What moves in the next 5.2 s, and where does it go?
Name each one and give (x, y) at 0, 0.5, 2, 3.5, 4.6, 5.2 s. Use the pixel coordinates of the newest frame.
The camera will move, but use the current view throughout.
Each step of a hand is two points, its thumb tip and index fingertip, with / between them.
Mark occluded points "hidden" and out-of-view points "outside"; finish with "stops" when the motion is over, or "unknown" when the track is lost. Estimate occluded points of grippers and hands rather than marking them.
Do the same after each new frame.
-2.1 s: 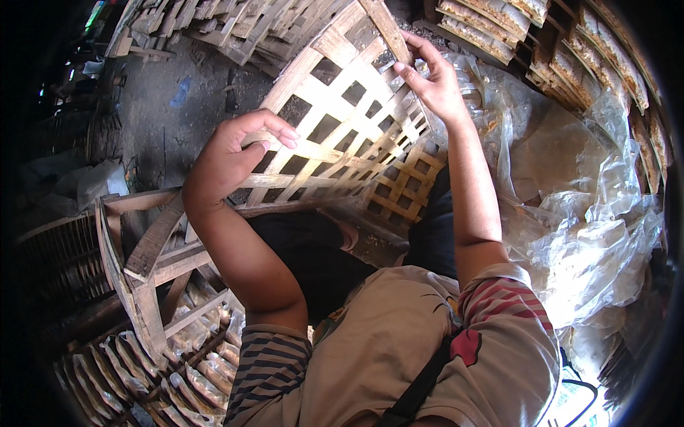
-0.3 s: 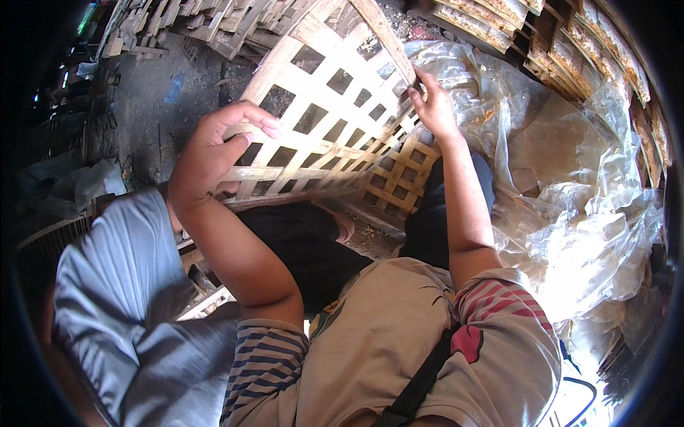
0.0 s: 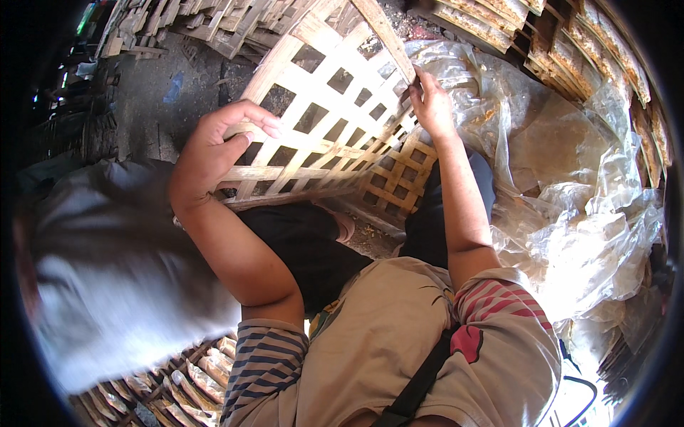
woven bamboo lattice tray: (326, 117) (325, 118) (331, 116) (428, 86) (412, 71) (381, 25)
left hand: (246, 141)/(272, 127) (248, 144)/(271, 132) (257, 114)/(279, 102) (292, 122)/(335, 124) outside outside
right hand: (409, 86)/(414, 68) (409, 87)/(415, 68) (381, 188)/(384, 176) (467, 133)/(552, 112) (370, 29)/(397, 18) (284, 7)/outside

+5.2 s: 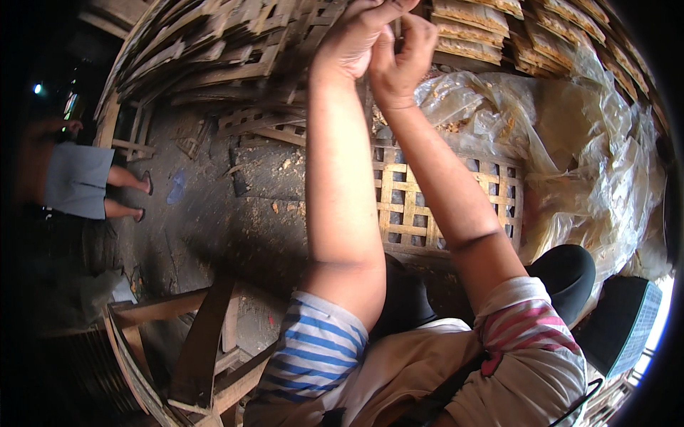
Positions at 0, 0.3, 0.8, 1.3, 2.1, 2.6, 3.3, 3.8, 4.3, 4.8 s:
woven bamboo lattice tray: (413, 64) (392, 58) (376, 57) (379, 62) (385, 54) (391, 41) stops
translucent plastic sheet: (454, 107) (454, 107) (454, 106) (467, 89) (478, 71) (549, 82) (589, 200) (560, 185) (592, 206) (620, 225)
left hand: outside/(404, 13) (375, 9)/outside (357, 6)/outside outside (451, 7)/(429, 0) (600, 133)/(568, 50) (586, 139)/(593, 145) (580, 119)/(578, 122) (602, 142)/(601, 133) (642, 196)/(645, 197)
right hand: (376, 26)/(391, 14) (343, 33)/(358, 10) (437, 139)/(441, 131) (478, 85)/(479, 76) (497, 21)/(500, 16) (583, 79)/(583, 79) (605, 231)/(613, 223) (605, 170)/(596, 173) (662, 183)/(663, 175) unknown

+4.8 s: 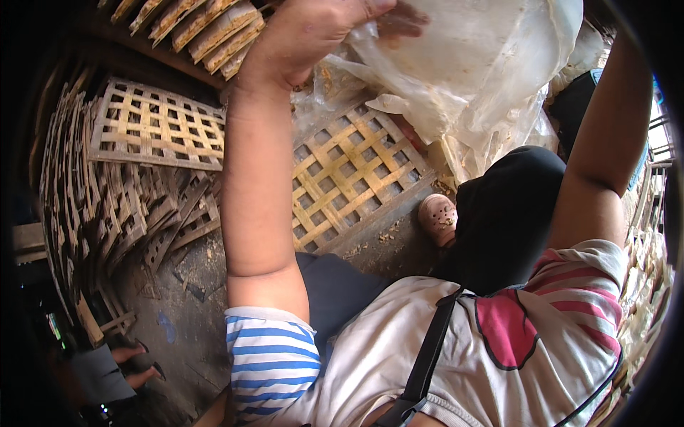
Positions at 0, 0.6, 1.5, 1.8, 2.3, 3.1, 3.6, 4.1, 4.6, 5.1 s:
translucent plastic sheet: (470, 53) (499, 50) (457, 46) (395, 35) (358, 58) (373, 48) (293, 55) (302, 47) (268, 72) (265, 86)
left hand: outside (422, 5)/outside (354, 3)/outside outside outside outside (309, 13)/(335, 12) (265, 11)/outside outside/(333, 3) (285, 13)/(319, 10)

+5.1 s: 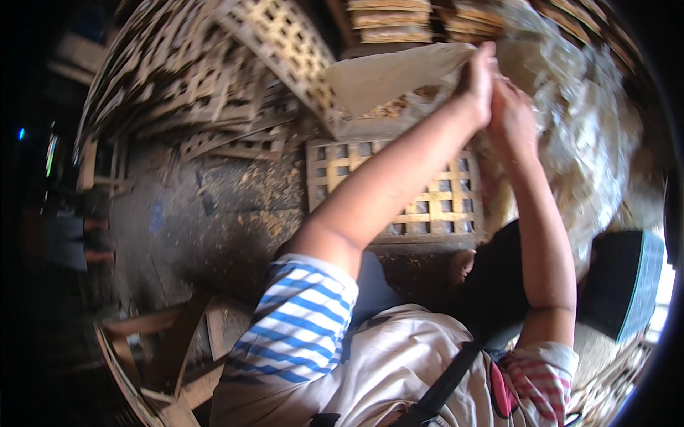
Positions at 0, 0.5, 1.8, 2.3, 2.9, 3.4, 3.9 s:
translucent plastic sheet: (417, 77) (496, 93) (481, 115) (485, 84) (486, 65) (496, 66) (463, 93)
left hand: (477, 35)/(496, 51) (449, 30)/(484, 50) (482, 79)/(501, 65) (468, 43)/(473, 27) outside/(482, 9) (474, 12)/outside outside/(458, 2)
right hand: (490, 92)/(491, 67) (471, 100)/(465, 51) (494, 85)/(494, 59) (487, 89)/(519, 69) (539, 56)/(539, 40) (516, 27)/(513, 12) (491, 47)/(496, 29)

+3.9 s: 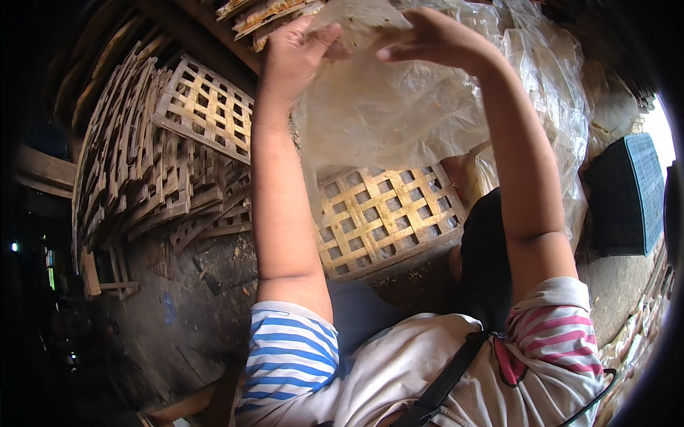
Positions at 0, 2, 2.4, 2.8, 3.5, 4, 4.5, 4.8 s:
translucent plastic sheet: (379, 107) (344, 113) (333, 109) (327, 110) (322, 117) (394, 119) (360, 191) (367, 223)
left hand: (334, 25)/(338, 27) (339, 40)/(321, 40) (295, 14)/(294, 15) (224, 27)/(226, 9) (204, 58)/(198, 54) (239, 88)/(245, 80) (229, 225)/(238, 208) (264, 218)/(268, 221)
right hand: (387, 52)/(388, 30) (415, 89)/(412, 70) (395, 82)/(378, 43) (395, 45)/(388, 29) (458, 21)/(461, 14) (491, 17)/(486, 16) (462, 89)/(456, 91) (392, 108)/(393, 105)

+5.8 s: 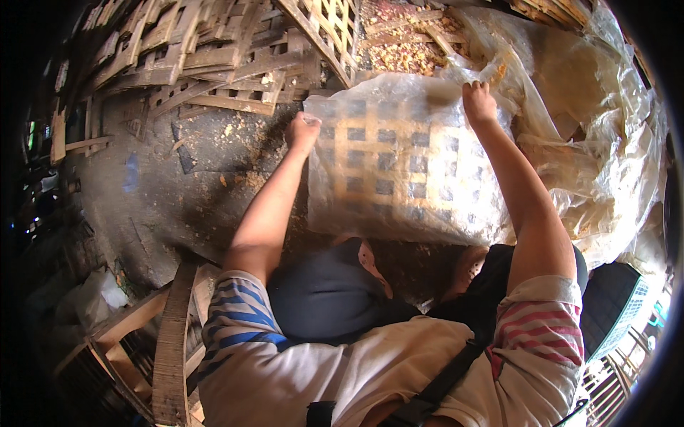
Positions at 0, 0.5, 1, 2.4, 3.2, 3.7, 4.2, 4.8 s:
woven bamboo lattice tray: (323, 23) outside outside (423, 162) (417, 164) (424, 164) stops
translucent plastic sheet: (404, 158) (405, 158) (418, 159) hidden hidden hidden hidden hidden
translucent plastic sheet: (550, 75) (550, 75) (550, 75) (550, 75) (550, 75) (550, 75) (550, 75) (566, 84)
left hand: (319, 122)/(308, 116) (307, 1)/outside outside (317, 192)/(314, 188) (306, 177)/(296, 168) (277, 122)/(282, 111) (347, 149)/(355, 139) (362, 192)/(374, 171)
right hand: (468, 96)/(467, 89) (465, 93)/(465, 88) (461, 86)/(460, 81) (525, 182)/(514, 185) (506, 166)/(509, 165) (573, 145)/(567, 139) (540, 143)/(542, 127) (582, 104)/(582, 98)

